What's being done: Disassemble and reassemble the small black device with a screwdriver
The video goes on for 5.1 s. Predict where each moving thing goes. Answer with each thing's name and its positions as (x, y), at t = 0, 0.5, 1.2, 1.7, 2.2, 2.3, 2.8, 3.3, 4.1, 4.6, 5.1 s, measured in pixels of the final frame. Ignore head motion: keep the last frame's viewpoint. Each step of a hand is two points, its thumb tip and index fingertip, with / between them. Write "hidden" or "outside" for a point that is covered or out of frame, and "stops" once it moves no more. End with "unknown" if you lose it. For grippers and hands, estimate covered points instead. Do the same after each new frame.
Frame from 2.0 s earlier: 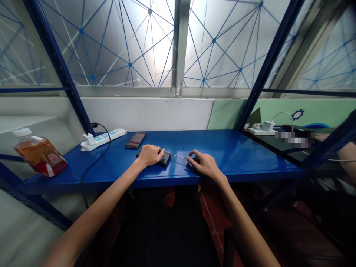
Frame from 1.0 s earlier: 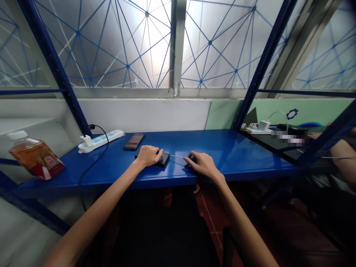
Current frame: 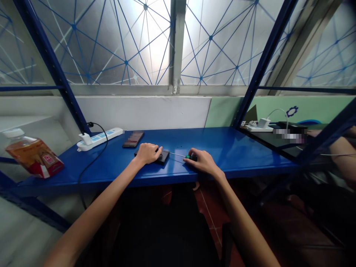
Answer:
green and black screwdriver: (187, 156) (188, 157) (188, 155) (196, 151) (192, 154) (187, 158) (185, 161) stops
left hand: (162, 148)/(155, 155) (162, 146)/(160, 151) (170, 150)/(170, 153) (174, 147)/(176, 146) (160, 149)/(160, 150) (159, 149)/(158, 151) (157, 147)/(155, 151) stops
right hand: (185, 159)/(189, 158) (185, 158)/(190, 159) (185, 158)/(190, 158) (193, 153)/(198, 155) (190, 154)/(193, 161) (187, 158)/(190, 164) (182, 160)/(187, 166) stops

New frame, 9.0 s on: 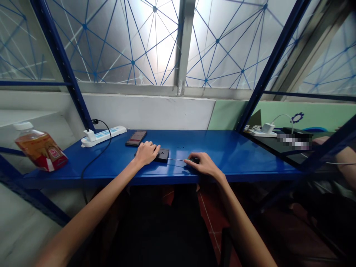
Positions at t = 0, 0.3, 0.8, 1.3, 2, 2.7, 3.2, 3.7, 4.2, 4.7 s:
left hand: (159, 146)/(155, 152) (159, 146)/(155, 151) (159, 146)/(155, 151) (159, 147)/(155, 151) (159, 146)/(156, 150) (158, 147)/(156, 150) (158, 147)/(156, 150) (158, 147)/(156, 151) (158, 147)/(157, 150) (167, 165)/(170, 154)

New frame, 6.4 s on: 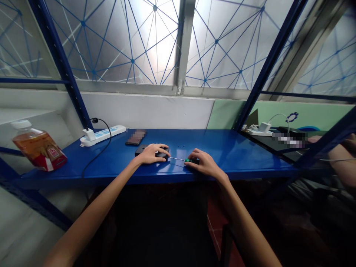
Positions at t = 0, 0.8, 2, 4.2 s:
green and black screwdriver: (187, 160) (186, 161) (204, 152) (194, 145)
black device cover: (154, 154) (154, 154) (153, 154) (170, 142)
left hand: (167, 160)/(170, 157) (168, 159)/(170, 157) (175, 147)/(176, 149) (149, 138)/(159, 139)
right hand: (185, 163)/(189, 162) (184, 164)/(188, 163) (197, 155)/(201, 156) (175, 140)/(178, 142)

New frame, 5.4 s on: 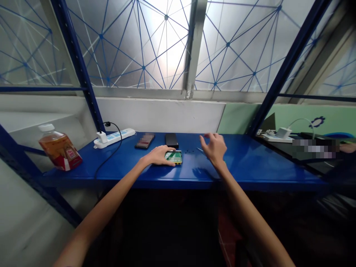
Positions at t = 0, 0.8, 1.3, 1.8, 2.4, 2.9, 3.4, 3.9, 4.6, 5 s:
green and black screwdriver: (202, 151) (213, 137) (183, 129) (180, 135) (181, 137) (183, 135) (183, 136) stops
left hand: (176, 165)/(176, 150) (166, 146)/(167, 151) (169, 153)/(169, 153) (169, 154)/(169, 153) (169, 153)/(169, 154) (169, 152)/(167, 151) (181, 149)/(181, 149) (179, 150)/(180, 150) stops
right hand: (202, 136)/(205, 136) (213, 139)/(216, 137) (182, 123)/(183, 124) (178, 130)/(181, 124) (180, 130)/(179, 128) (181, 131)/(179, 132) (179, 137)/(177, 133) (177, 134)/(177, 135) (175, 136)/(176, 137) (175, 137)/(176, 139)

